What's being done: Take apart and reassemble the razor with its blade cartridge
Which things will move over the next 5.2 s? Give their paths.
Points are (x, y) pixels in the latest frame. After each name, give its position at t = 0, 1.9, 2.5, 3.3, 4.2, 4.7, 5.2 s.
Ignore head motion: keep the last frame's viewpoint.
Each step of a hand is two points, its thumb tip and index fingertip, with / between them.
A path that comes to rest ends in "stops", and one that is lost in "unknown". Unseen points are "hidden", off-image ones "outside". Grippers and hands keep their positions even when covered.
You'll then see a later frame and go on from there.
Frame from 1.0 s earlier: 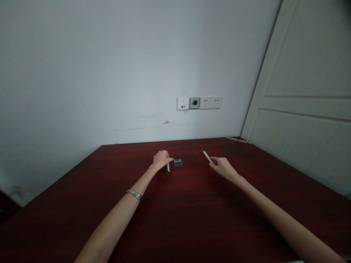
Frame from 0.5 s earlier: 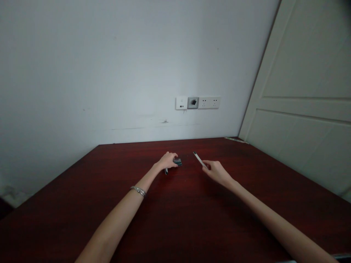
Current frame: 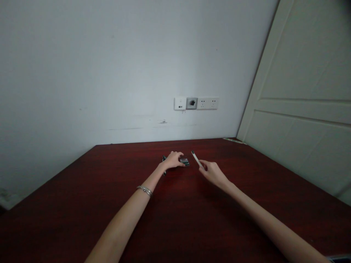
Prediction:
silver and black razor handle: (165, 169) (163, 168) (163, 167) (163, 167) (167, 161) (171, 155) (172, 155)
black razor blade cartridge: (164, 159) (164, 158) (164, 159) (164, 159) (169, 149) (170, 141) (172, 141)
white toothbrush: (199, 163) (170, 178) stops
left hand: (185, 166)/(183, 156) (163, 163)/(160, 168) (150, 154)/(150, 162) (156, 158)/(154, 160) (170, 157)/(167, 162) (172, 151)/(174, 153) (173, 152)/(176, 153)

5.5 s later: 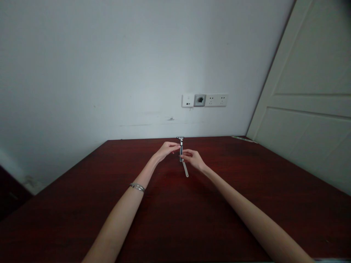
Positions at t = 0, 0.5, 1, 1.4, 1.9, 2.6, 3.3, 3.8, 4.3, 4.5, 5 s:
silver and black razor handle: (181, 150) (181, 151) (187, 153) (185, 156) (185, 160) (184, 160) (184, 162) (186, 161) (191, 156) stops
black razor blade cartridge: (180, 137) (180, 139) (183, 141) (182, 143) (179, 149) (180, 150) (180, 151) (178, 150) (174, 158) (174, 162) (174, 162)
left hand: (181, 147)/(182, 147) (181, 147)/(181, 147) (180, 151)/(181, 151) (175, 139)/(182, 143) (177, 142)/(186, 143) (179, 145)/(187, 145) (180, 145)/(188, 146) (178, 144)/(185, 146) (171, 145)/(177, 149) (170, 146)/(176, 149) (173, 142)/(176, 144)
right hand: (180, 156)/(180, 153) (181, 156)/(180, 153) (188, 144)/(183, 151) (184, 145)/(182, 152) (181, 149)/(183, 157) (180, 150)/(181, 158) (180, 151)/(182, 158) (183, 148)/(184, 156) (190, 145)/(187, 152) (190, 146)/(186, 151) (188, 148)/(184, 146)

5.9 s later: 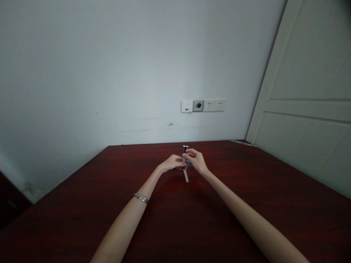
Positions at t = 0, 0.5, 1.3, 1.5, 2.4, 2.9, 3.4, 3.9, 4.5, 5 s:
silver and black razor handle: (184, 158) (176, 155) (175, 152) (175, 152) (175, 154) stops
white toothbrush: (186, 175) (186, 175) (184, 168) (185, 166) (188, 145) (190, 147) (189, 146) (186, 148) (191, 147) (190, 147)
left hand: (188, 165)/(188, 166) (180, 160)/(179, 160) (179, 156)/(178, 157) (178, 157)/(178, 157) (176, 157)/(178, 153) (176, 158)/(177, 157) stops
right hand: (183, 155)/(185, 153) (188, 161)/(187, 159) (185, 170)/(184, 163) (186, 168)/(184, 160) (199, 151)/(189, 144) stops

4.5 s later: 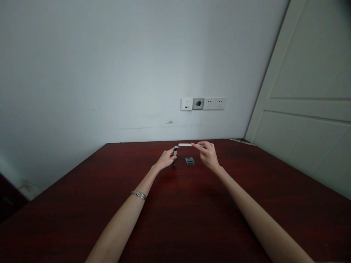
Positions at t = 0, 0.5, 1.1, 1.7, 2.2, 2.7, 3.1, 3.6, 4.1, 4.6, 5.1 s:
white toothbrush: (191, 145) (190, 144) (187, 145) (191, 145) (190, 144) (187, 145) (188, 144) (195, 141) (194, 131) (187, 135) (182, 140)
left hand: (176, 157)/(177, 155) (176, 157)/(177, 155) (175, 155)/(176, 155) (175, 155)/(176, 154) (175, 155)/(176, 154) (175, 155)/(176, 154) (175, 155)/(176, 155) (175, 155)/(174, 151) (179, 151)/(176, 150) (177, 148)/(177, 150) (179, 151)/(177, 148)
right hand: (200, 149)/(191, 144) (201, 149)/(190, 143) (198, 149)/(188, 144) (200, 149)/(190, 143) (200, 149)/(190, 143) (198, 149)/(188, 144) (199, 149)/(189, 143) (200, 146)/(195, 140) (193, 134)/(191, 129) (189, 136)/(186, 134) (186, 143)/(180, 139)

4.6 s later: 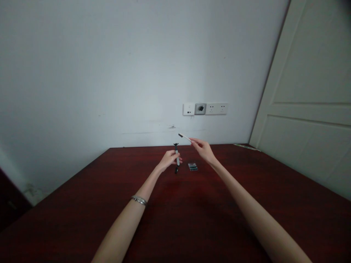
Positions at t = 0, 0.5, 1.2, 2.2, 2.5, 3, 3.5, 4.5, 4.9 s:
white toothbrush: (190, 140) (185, 146) (187, 146) (189, 146) (186, 146) (185, 147) (187, 146) stops
left hand: (180, 153)/(179, 156) (182, 157)/(180, 154) (182, 156)/(179, 154) (183, 157)/(181, 154) (183, 157)/(181, 154) (183, 158)/(180, 155) stops
right hand: (192, 142)/(188, 139) (189, 149)/(183, 145) (192, 149)/(187, 145) (194, 148)/(189, 144) (191, 149)/(185, 144) (192, 149)/(186, 145) (194, 149)/(187, 145) (193, 149)/(186, 145) (194, 147)/(188, 143)

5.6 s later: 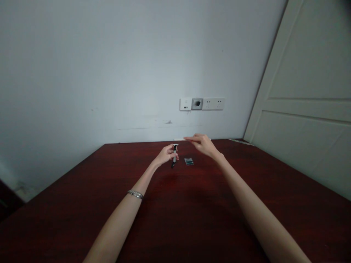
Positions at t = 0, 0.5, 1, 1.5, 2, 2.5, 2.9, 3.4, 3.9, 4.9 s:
white toothbrush: (185, 139) (184, 141) (189, 138) (192, 147) (183, 157) (182, 158) stops
right hand: (192, 141)/(184, 139) (190, 142)/(184, 140) (193, 141)/(187, 138) (189, 141)/(186, 144) (180, 150)/(180, 155) (179, 149)/(179, 154) (178, 149)/(179, 154) stops

